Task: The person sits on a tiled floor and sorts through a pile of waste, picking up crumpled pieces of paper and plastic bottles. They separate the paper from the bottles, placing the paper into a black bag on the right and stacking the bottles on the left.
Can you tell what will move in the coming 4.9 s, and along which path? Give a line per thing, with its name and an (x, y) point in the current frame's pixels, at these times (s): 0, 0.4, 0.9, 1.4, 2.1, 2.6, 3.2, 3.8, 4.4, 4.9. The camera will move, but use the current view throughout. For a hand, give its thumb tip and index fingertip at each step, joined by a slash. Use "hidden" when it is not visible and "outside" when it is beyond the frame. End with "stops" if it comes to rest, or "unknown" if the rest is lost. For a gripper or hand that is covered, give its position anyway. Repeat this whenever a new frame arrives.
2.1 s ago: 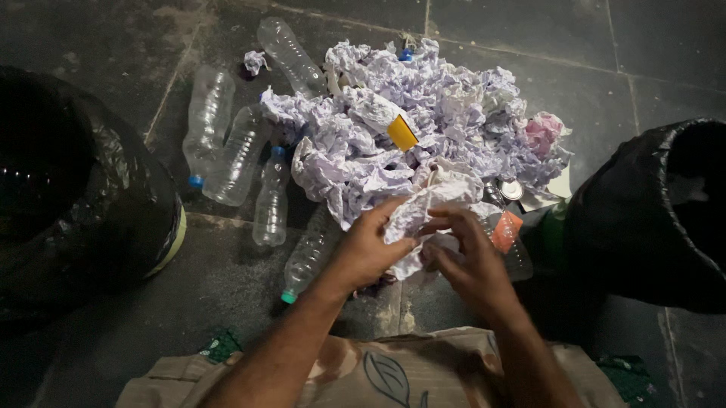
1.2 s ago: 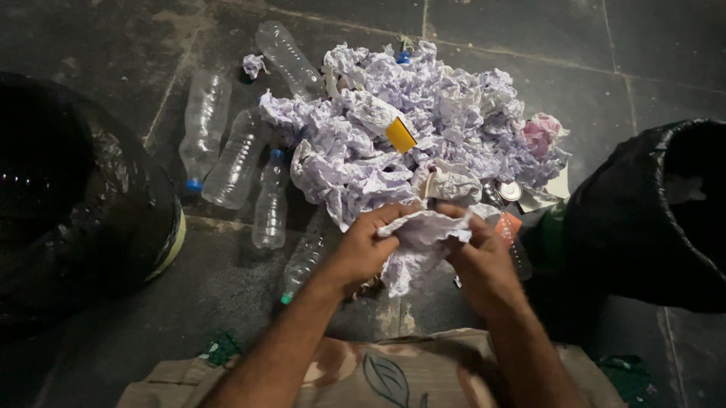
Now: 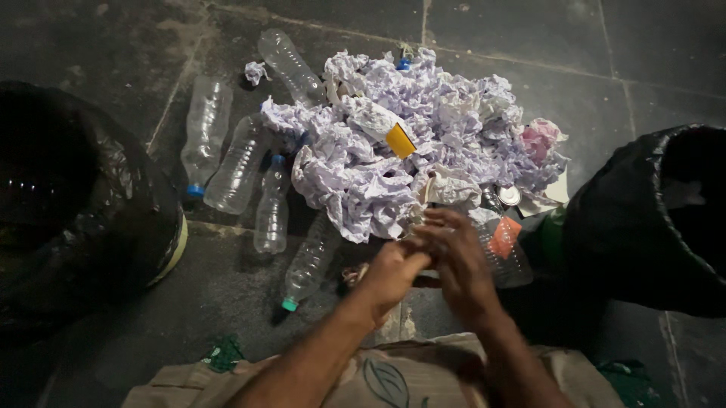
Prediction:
crumpled white paper sheet: (429, 238) (547, 230) outside hidden hidden hidden hidden hidden hidden hidden
torn lavender-white paper sheet: (389, 186) (389, 186) (389, 186) (389, 186) (440, 225) (429, 231) (414, 235) (421, 229) (405, 216) (434, 243)
left hand: (431, 256)/(442, 255) (416, 242)/(417, 222) (401, 243)/(393, 208) (438, 239)/(442, 199) (440, 258)/(406, 188) (402, 219)/(404, 205) (401, 209)/(410, 214) (384, 197)/(397, 208) (380, 194)/(381, 192) (424, 250)/(422, 246)
right hand: (442, 254)/(421, 232) (486, 244)/(481, 247) outside (588, 192)/(567, 185) (450, 221)/(447, 207) (437, 228)/(447, 207) (427, 239)/(422, 208) (461, 222)/(454, 231) (465, 212)/(453, 207) (463, 223)/(455, 221)

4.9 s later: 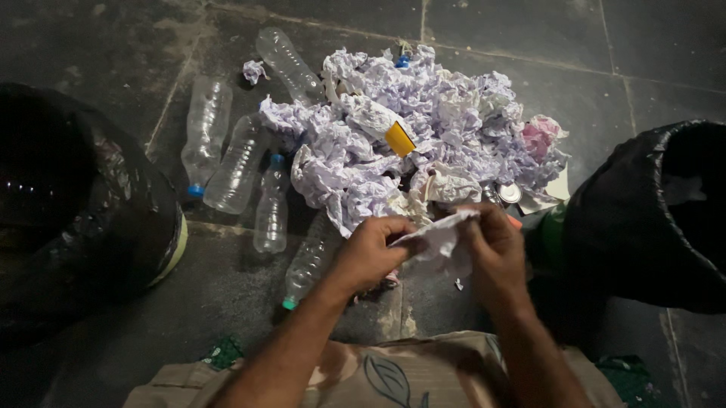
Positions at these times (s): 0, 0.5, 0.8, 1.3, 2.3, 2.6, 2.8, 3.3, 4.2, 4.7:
torn lavender-white paper sheet: (436, 243) (427, 223) (438, 230) (411, 220) (440, 244) (423, 230) hidden hidden (708, 200) hidden
left hand: (425, 249)/(424, 246) (399, 211)/(400, 210) (416, 228)/(410, 214) (398, 212)/(404, 202) (424, 273)/(443, 245) (423, 248)/(426, 208) (436, 275)/(456, 235) (422, 262)/(436, 234) (407, 221)/(409, 200) (378, 195)/(384, 184)
right hand: (464, 222)/(457, 221) (470, 210)/(462, 214) (452, 224)/(455, 216) (432, 232)/(431, 213) (449, 235)/(433, 209) (428, 238)/(415, 210) (449, 235)/(433, 223) (433, 241)/(409, 234) outside (414, 231)/(408, 217)

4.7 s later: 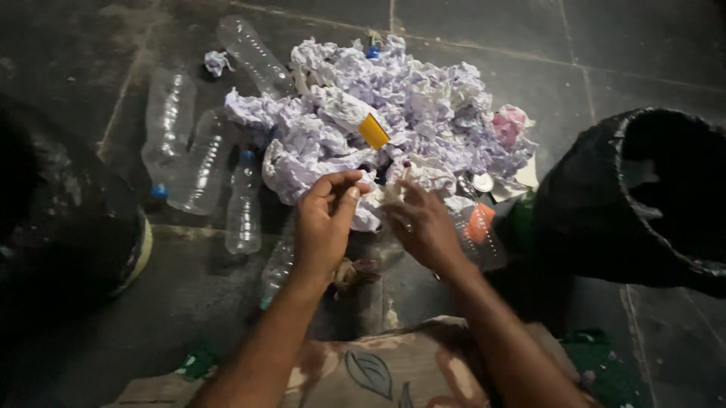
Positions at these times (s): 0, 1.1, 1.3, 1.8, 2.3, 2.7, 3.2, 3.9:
crumpled cream paper scrap: (383, 198) (408, 204) (404, 205) (405, 206) (402, 208) (391, 230) (385, 224) (411, 221)
left hand: (356, 189)/(361, 177) (375, 195)/(377, 191) (392, 235)/(388, 203) (391, 223)/(390, 199) (378, 225)/(384, 194) (369, 227)/(374, 172) (360, 204)/(361, 192) (394, 224)/(391, 227)
right hand: (393, 224)/(386, 209) (408, 214)/(415, 179) (418, 206)/(412, 193) (415, 206)/(407, 198) (423, 206)/(408, 196) (452, 189)/(421, 208) (404, 217)/(402, 201) (434, 184)/(419, 202)

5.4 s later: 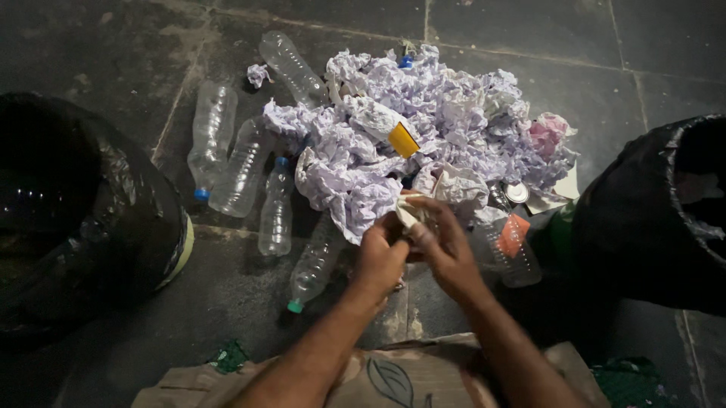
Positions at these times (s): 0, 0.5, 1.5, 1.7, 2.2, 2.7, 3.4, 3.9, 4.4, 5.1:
large crumpled lavender-white paper sheet: (363, 205) (363, 205) (363, 205) (363, 205) (363, 205) (363, 205) (407, 218) (409, 221) (413, 232) (413, 226)
left hand: (412, 236)/(417, 216) (410, 227)/(419, 222) (417, 226)/(421, 218) (390, 217)/(382, 197) (410, 239)/(418, 209) (356, 242)/(363, 205) (383, 211)/(397, 204) (380, 213)/(374, 221) (391, 215)/(383, 194) (391, 213)/(381, 197)
right hand: (416, 227)/(414, 206) (429, 231)/(422, 224) (467, 198)/(457, 212) (580, 197)/(549, 223) outside (427, 222)/(422, 215) (423, 221)/(418, 215) (437, 211)/(432, 207) (435, 213)/(422, 224) (432, 211)/(426, 223)

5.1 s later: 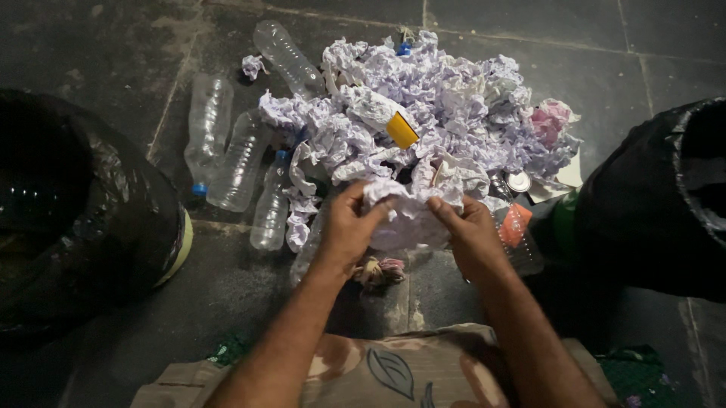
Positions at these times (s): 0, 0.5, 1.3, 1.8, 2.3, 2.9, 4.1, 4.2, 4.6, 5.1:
large crumpled lavender-white paper sheet: (408, 213) (410, 216) (388, 198) (411, 197) (388, 201) (410, 227) (451, 219) (429, 224) (399, 228) (406, 213)
left hand: (392, 203)/(383, 187) (378, 191)/(377, 179) (383, 191)/(379, 194) (364, 179)/(358, 174) (352, 183)/(367, 181) (374, 182)/(381, 188) (437, 223)/(446, 213) (425, 217)/(432, 209) (408, 226)/(412, 211) (409, 215)/(409, 200)
right hand: (434, 200)/(429, 212) (455, 190)/(443, 198) (422, 211)/(411, 200) (468, 187)/(458, 197) (395, 249)/(396, 230) (453, 190)/(439, 202) (445, 208)/(451, 198) (428, 210)/(426, 191) (398, 241)/(388, 207) (416, 228)/(402, 195)

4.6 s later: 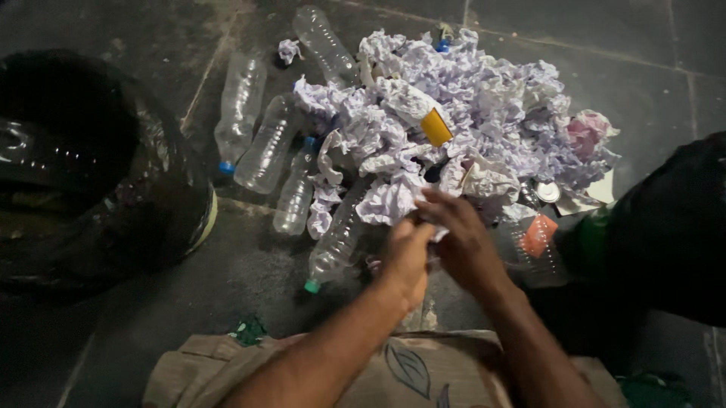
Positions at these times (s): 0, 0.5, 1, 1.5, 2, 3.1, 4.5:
large crumpled lavender-white paper sheet: (433, 227) (445, 212) (490, 236) hidden hidden hidden hidden
crumpled lavender-white paper sheet: (390, 199) (390, 199) (390, 199) (390, 199) (390, 199) (407, 199) (421, 221)
left hand: (436, 225)/(441, 211) (439, 215)/(441, 199) (481, 242)/(493, 242) (416, 222)/(430, 221) (491, 267)/(501, 226) (398, 184)/(398, 175) (416, 186)/(404, 193)
right hand: (426, 239)/(421, 204) (448, 228)/(438, 193) (495, 222)/(489, 221) (417, 248)/(417, 200) (667, 225)/(632, 212) (408, 245)/(407, 221) (472, 205)/(465, 201)

